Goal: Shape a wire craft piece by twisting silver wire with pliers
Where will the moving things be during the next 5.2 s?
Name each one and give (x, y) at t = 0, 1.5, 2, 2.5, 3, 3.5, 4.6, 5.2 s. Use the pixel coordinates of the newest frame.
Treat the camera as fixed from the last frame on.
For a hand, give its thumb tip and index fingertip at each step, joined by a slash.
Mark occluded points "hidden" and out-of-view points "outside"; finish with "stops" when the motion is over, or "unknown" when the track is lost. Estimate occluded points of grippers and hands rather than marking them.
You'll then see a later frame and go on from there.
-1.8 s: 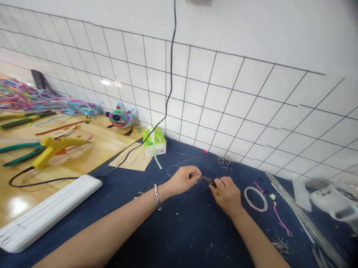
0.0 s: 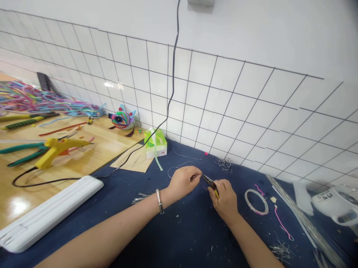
silver wire loop: (201, 176) (202, 175) (202, 177) (202, 178) (202, 178) (202, 177) (202, 184) (201, 190)
left hand: (197, 176)/(201, 177) (201, 175)/(203, 175) (199, 176)/(203, 177) (200, 177)/(203, 177) (199, 177)/(203, 178) (199, 176)/(203, 175) (203, 179)/(205, 181) (206, 185)/(206, 186)

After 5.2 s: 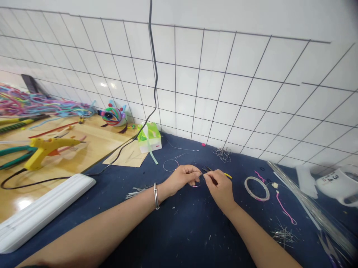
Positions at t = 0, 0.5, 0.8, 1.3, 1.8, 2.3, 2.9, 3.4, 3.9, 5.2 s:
left hand: (200, 174)/(202, 176) (200, 175)/(200, 178) (201, 177)/(201, 180) (200, 178)/(201, 179) (200, 177)/(201, 179) (200, 176)/(201, 178) (200, 174)/(200, 176) (201, 178)/(201, 179) (201, 173)/(201, 176) (194, 168)/(197, 167)
right hand: (209, 176)/(206, 178) (213, 174)/(209, 171) (213, 175)/(209, 171) (212, 175)/(207, 172) (211, 175)/(208, 174) (212, 173)/(209, 173) (207, 174)/(206, 174) (206, 174)/(205, 174) (205, 176)/(203, 177) (215, 184)/(219, 174)

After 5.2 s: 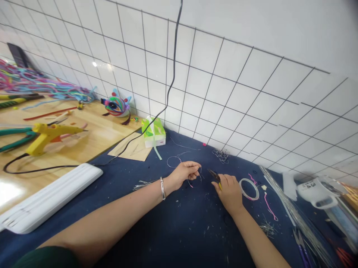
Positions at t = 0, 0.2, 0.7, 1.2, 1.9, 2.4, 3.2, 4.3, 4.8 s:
silver wire loop: (195, 178) (195, 179) (194, 182) (194, 183) stops
left hand: (199, 168)/(201, 167) (199, 168)/(201, 167) (201, 171)/(202, 171) (202, 171)/(202, 173) (202, 171)/(199, 174) stops

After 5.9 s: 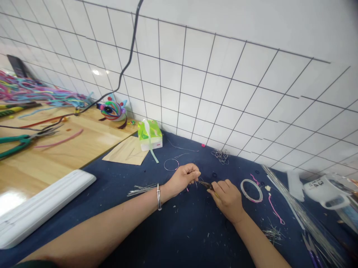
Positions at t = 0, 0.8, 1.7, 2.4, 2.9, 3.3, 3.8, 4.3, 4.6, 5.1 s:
yellow-handled pliers: (210, 187) (211, 190) (213, 186) (213, 186) (214, 187) (218, 185) (214, 187) stops
silver wire loop: (192, 185) (196, 185) (197, 190) (198, 190) (196, 185) stops
left hand: (200, 173)/(199, 175) (202, 179)/(202, 183) (205, 177)/(203, 180) (204, 179)/(203, 181) (201, 172)/(200, 175) (200, 171)/(200, 174) (200, 171)/(200, 174) (201, 172)/(201, 175) stops
right hand: (212, 191)/(212, 184) (211, 193)/(211, 188) (201, 198)/(203, 198) (207, 193)/(206, 198) (213, 192)/(215, 180) (218, 186)/(217, 185) (213, 192)/(214, 188) stops

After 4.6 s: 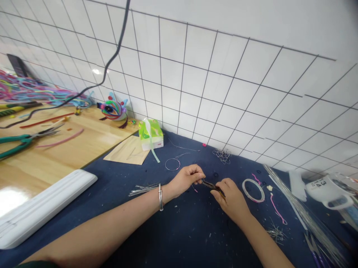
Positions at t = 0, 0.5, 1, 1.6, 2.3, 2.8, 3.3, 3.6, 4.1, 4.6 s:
silver wire loop: (198, 185) (197, 185) (199, 190) (201, 193) (198, 190) (201, 187) stops
left hand: (205, 175)/(204, 177) (204, 174)/(203, 176) (203, 174)/(200, 176) (207, 181)/(205, 184) (200, 171)/(198, 174) (198, 169)/(197, 172) (199, 170)/(198, 174) stops
right hand: (215, 192)/(216, 188) (216, 190)/(217, 187) (213, 190)/(211, 191) (211, 194)/(208, 197) (206, 198)/(205, 197) (205, 198)/(210, 180) (207, 198)/(205, 185) (207, 200)/(205, 188) (208, 201)/(205, 191) (209, 201)/(204, 194)

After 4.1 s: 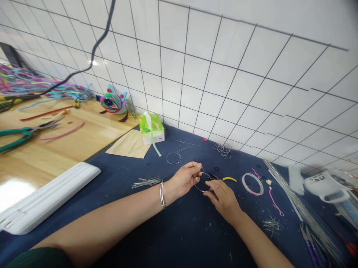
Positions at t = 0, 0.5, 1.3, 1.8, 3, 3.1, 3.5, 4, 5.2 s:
silver wire loop: (202, 182) (203, 182) (206, 185) (206, 182) (206, 182) (206, 182) (203, 182) (202, 184) (202, 194)
left hand: (202, 165)/(200, 168) (202, 165)/(200, 169) (204, 169)/(202, 172) (204, 169)/(202, 171) (204, 169)/(202, 172) (204, 168)/(202, 171) (204, 167)/(201, 171) (203, 168)/(201, 172) (208, 174)/(205, 179)

